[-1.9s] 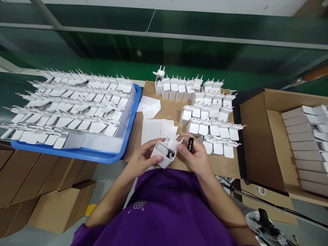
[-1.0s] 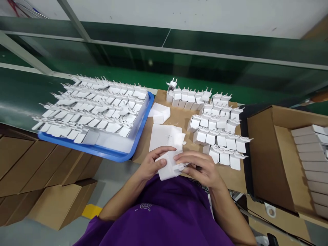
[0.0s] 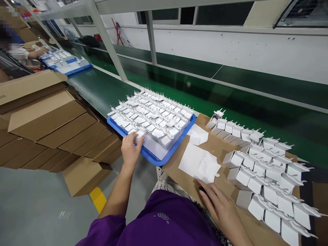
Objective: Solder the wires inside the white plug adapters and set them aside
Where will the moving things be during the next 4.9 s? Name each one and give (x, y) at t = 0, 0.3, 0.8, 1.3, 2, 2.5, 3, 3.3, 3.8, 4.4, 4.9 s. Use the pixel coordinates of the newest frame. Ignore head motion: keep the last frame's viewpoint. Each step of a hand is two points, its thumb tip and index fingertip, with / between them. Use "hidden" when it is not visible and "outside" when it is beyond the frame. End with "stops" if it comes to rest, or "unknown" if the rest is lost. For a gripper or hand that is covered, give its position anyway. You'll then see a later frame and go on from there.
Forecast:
white plug adapter: (234, 159) (234, 159) (234, 159) (234, 159) (236, 156) (190, 183) (190, 180) (189, 179) (218, 181) (231, 189) (234, 189)
black tweezers: (203, 191) (204, 192) (201, 190) (219, 198) stops
left hand: (142, 137)/(138, 137) (140, 139)/(134, 139) (142, 139)/(135, 141) (188, 161)/(187, 158) (231, 168)/(235, 149) (185, 192)/(198, 172) (188, 181)/(188, 166) (190, 187)/(188, 171) (212, 185)/(220, 176) (223, 190)/(238, 183) (235, 198)/(237, 180)
right hand: (203, 193)/(197, 179) (205, 195)/(199, 180) (203, 190)/(199, 180) (260, 213)/(260, 202) outside unknown

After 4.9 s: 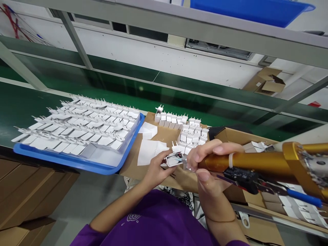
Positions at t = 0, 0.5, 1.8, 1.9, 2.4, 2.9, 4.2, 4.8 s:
white plug adapter: (174, 159) (178, 160) (158, 154) (158, 155) (158, 158) (161, 160) (152, 167) (143, 165)
gold pneumatic soldering gun: (254, 163) hidden (239, 149) (238, 148) (237, 147) (238, 147) (236, 149) (229, 147)
left hand: (175, 164)/(175, 152) (185, 167)/(181, 154) (160, 156)/(160, 149) (161, 157)/(161, 150) (162, 159)/(163, 153) (166, 166)/(164, 156) (154, 172)/(154, 162) (148, 164)/(147, 160)

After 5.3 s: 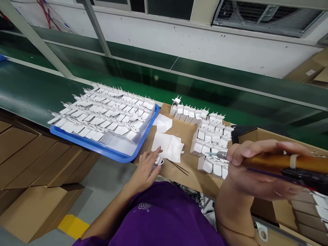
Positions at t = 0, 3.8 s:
gold pneumatic soldering gun: (292, 163) outside
left hand: (158, 164)/(162, 147) (177, 159)/(180, 152)
right hand: (299, 190)/(288, 146) (309, 192)/(301, 157)

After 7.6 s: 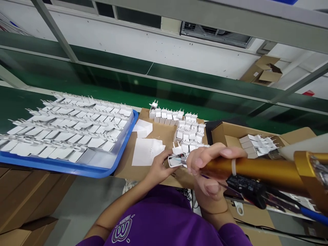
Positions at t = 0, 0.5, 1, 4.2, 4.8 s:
white plug adapter: (176, 160) (176, 162) (174, 159) (142, 169) (144, 170)
gold pneumatic soldering gun: (256, 169) (256, 170) (255, 171) (236, 162) (238, 162)
left hand: (180, 165)/(178, 153) (184, 167)/(180, 156) (181, 165)/(178, 154) (149, 169)/(146, 160) (147, 173)/(150, 156)

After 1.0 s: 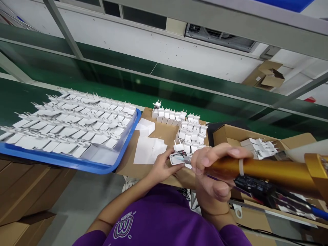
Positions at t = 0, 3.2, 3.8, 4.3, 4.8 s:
white plug adapter: (178, 158) (145, 167) (148, 167) (151, 170) (151, 169)
gold pneumatic soldering gun: (264, 171) (241, 163) stops
left hand: (183, 164)/(180, 154) (151, 168)/(148, 159) (148, 172)/(152, 155) (154, 172)/(153, 166) (154, 170)/(152, 163)
right hand: (219, 189)/(229, 153) (237, 179)/(251, 157) (234, 175)/(249, 151) stops

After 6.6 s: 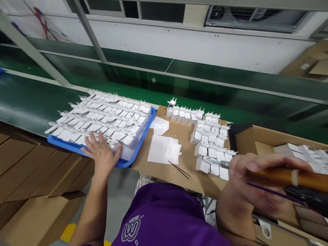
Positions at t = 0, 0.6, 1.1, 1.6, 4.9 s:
white plug adapter: (203, 165) (203, 165) (179, 162) (179, 169) (198, 164)
gold pneumatic soldering gun: (292, 178) outside outside (325, 191) outside
left hand: (121, 143)/(99, 131) (207, 175)/(201, 157) (174, 171)/(180, 158) (175, 175)/(180, 163) (202, 170)/(197, 158)
right hand: (272, 188)/(301, 164) (286, 202)/(308, 173) (287, 202)/(306, 174) (282, 197)/(302, 168) (283, 229)/(298, 179)

